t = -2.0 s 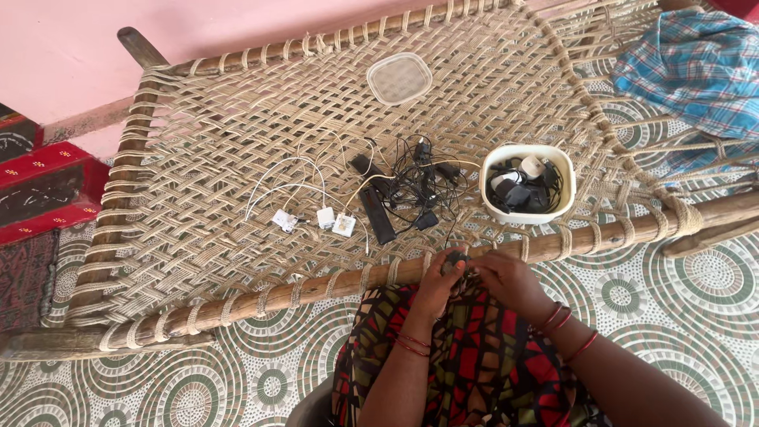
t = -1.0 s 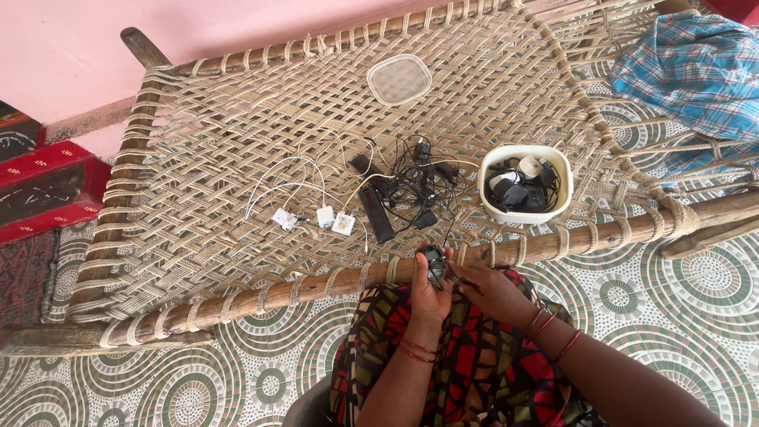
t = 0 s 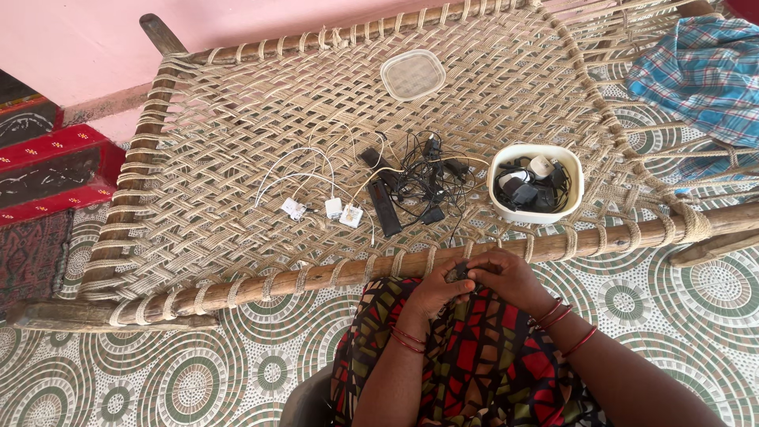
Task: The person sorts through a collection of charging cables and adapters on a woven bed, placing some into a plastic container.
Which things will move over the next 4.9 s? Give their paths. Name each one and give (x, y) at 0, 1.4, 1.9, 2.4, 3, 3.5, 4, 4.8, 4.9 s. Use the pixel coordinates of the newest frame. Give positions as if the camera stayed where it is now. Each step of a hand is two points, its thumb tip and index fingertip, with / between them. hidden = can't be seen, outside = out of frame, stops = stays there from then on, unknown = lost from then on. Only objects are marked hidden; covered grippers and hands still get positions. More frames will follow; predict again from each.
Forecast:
black charger with wound cord: (458, 274) (466, 280) (454, 272) (439, 263) (465, 285) (450, 264) (449, 260) (477, 282) (479, 289)
left hand: (471, 281)/(474, 264) (469, 273)/(476, 261) (440, 261)/(460, 255) (429, 249)/(433, 240) (458, 263)/(474, 265) (435, 249)/(449, 241) (440, 252)/(438, 238) (481, 281)/(481, 264) (492, 295)/(500, 279)
right hand: (472, 275)/(470, 267) (475, 269)/(472, 260) (474, 270)/(469, 260) (460, 301)/(457, 274) (474, 273)/(470, 263) (471, 281)/(460, 255) (468, 291)/(461, 269) (483, 264)/(497, 243) (483, 263)/(492, 250)

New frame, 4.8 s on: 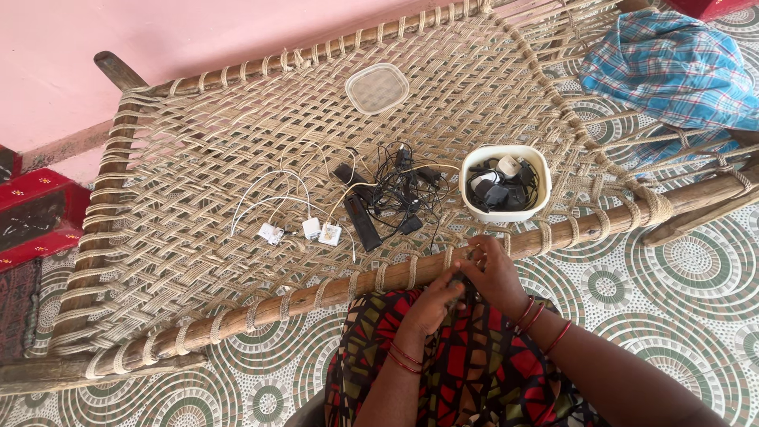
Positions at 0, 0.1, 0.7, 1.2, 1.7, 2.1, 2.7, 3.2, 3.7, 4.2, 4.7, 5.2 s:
black charger with wound cord: (458, 282) (460, 289) (450, 283) (469, 257) (522, 185) (525, 184) (526, 176) (478, 169) stops
left hand: (461, 281)/(460, 263) (472, 294)/(479, 276) (446, 268)/(450, 260) (425, 265)/(440, 242) (413, 254)/(433, 236) (420, 252)/(439, 240) (425, 250)/(446, 241) (427, 246)/(445, 240) (432, 242)/(450, 241) (437, 245)/(454, 246) (440, 249)/(455, 249) (443, 250)/(456, 250)
right hand: (461, 263)/(472, 242) (461, 263)/(468, 249) (457, 268)/(457, 253) (464, 278)/(469, 241) (515, 188)/(541, 169) (519, 196)/(542, 174) (519, 182)/(535, 180) (482, 169)/(477, 157) (476, 173)/(479, 162) (471, 168)/(475, 150) (475, 175)/(478, 156) (481, 165)/(481, 152)

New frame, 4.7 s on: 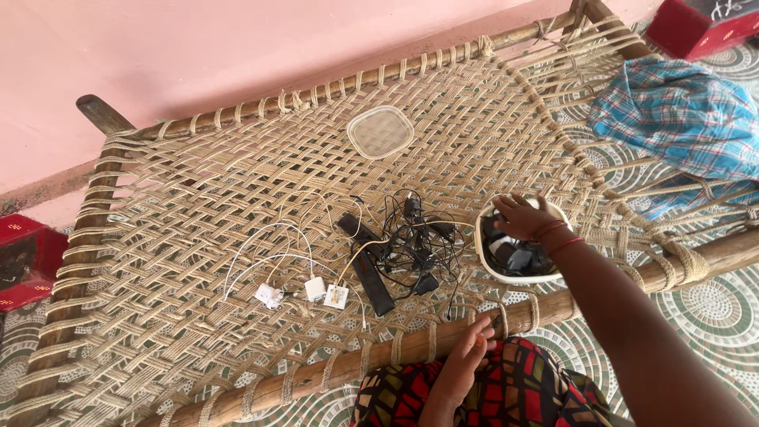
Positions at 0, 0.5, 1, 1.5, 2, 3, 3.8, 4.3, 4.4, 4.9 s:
black charger with wound cord: (492, 224) (497, 222) (503, 221) (510, 219) stops
black adapter with long thin cable: (426, 285) (426, 285) (426, 285) (428, 288) (436, 285) (433, 286) (438, 317) (438, 309) (438, 309) (439, 297)
left hand: (477, 332)/(486, 320) (481, 335)/(487, 321) (467, 321)/(469, 308) (412, 277)/(416, 272) (405, 281)/(418, 279) (392, 282)/(403, 277) (415, 277)/(422, 285) (419, 286)/(421, 283) (418, 285)/(420, 281) (423, 282)/(420, 280)
right hand: (497, 223)/(498, 201) (505, 215)/(503, 199) (491, 218)/(484, 212) (433, 275)/(428, 266) (446, 268)/(442, 258) (437, 283)/(442, 267) (432, 294)/(423, 297) (436, 294)/(428, 294) (437, 292)/(428, 292) (439, 283)/(431, 283)

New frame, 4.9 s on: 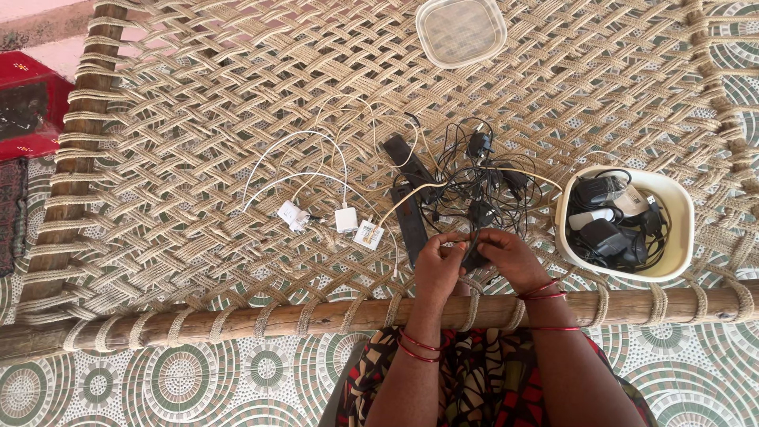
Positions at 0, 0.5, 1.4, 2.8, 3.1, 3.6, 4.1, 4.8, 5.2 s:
black adapter with long thin cable: (474, 257) (454, 224) (454, 222) (444, 245) (436, 243) (436, 253) (436, 244) (435, 248) (426, 241)
left hand: (462, 245)/(459, 238) (463, 247)/(431, 230) (443, 240)/(438, 234) (458, 243)/(457, 221) (450, 237)/(451, 231) (457, 250)/(458, 244) (454, 239)/(457, 241) (433, 233)/(435, 232) (436, 233)/(435, 233)
right hand: (480, 246)/(470, 243) (481, 242)/(472, 233) (452, 257)/(449, 228) (438, 281)/(430, 269) (424, 301)/(418, 293) (470, 233)/(472, 212) (506, 217)/(510, 201) (506, 219)/(499, 206) (501, 229)/(491, 218)

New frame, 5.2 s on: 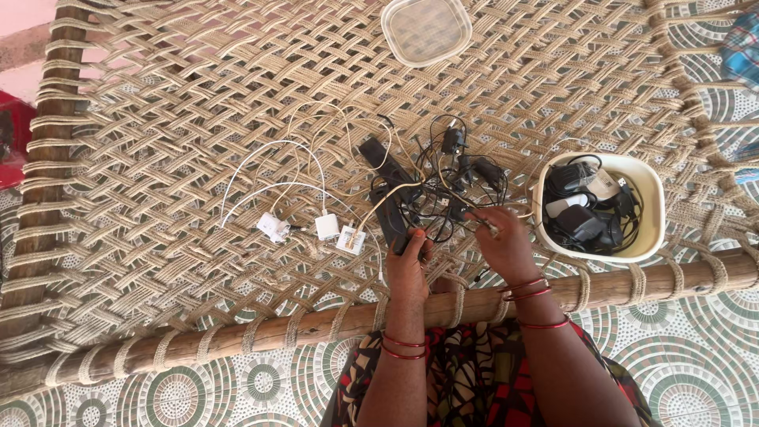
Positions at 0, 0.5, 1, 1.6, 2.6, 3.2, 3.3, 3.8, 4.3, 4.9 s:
left hand: (418, 234)/(418, 233) (413, 236)/(412, 233) (413, 238)/(412, 234) (423, 234)/(424, 234) (445, 243)/(441, 232) (430, 241)/(426, 233) (433, 236)/(428, 230) (406, 232)/(418, 231) (393, 233)/(408, 232) (408, 228)/(416, 229)
right hand: (481, 225)/(470, 214) (477, 219)/(473, 214) (478, 219)/(477, 210) (566, 264)/(565, 249) (448, 254)/(432, 244) (472, 223)/(461, 214) (448, 237)/(439, 229) (566, 202)/(579, 177) (560, 203)/(561, 184) (631, 55)/(629, 18)

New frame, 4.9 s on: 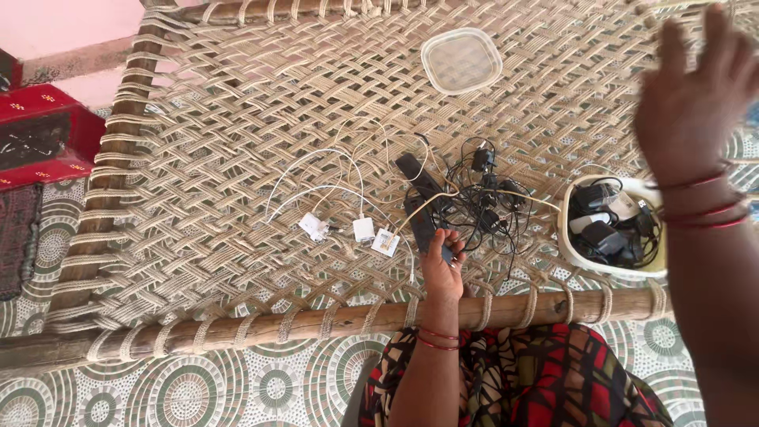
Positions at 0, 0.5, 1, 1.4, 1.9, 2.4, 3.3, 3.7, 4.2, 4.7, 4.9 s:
black adapter with long thin cable: (446, 253) (451, 263) (472, 312) (452, 387) outside outside (460, 275) (457, 247) (454, 258) stops
left hand: (439, 233)/(445, 235) (438, 244)/(448, 248) (459, 288)/(463, 285) (470, 403)/(470, 396) outside outside (472, 264)/(468, 253) (462, 244)/(458, 232) (445, 243)/(444, 231) (432, 245)/(453, 235) (428, 243)/(453, 235)
right hand: (659, 83)/(658, 52) (461, 253)/(458, 247) (454, 377)/(450, 363) (511, 366)/(495, 339) outside (457, 396)/(452, 382) (643, 243)/(642, 224) (516, 256)/(523, 234) (483, 264)/(478, 250) (476, 270)/(474, 248) (477, 268)/(476, 249)

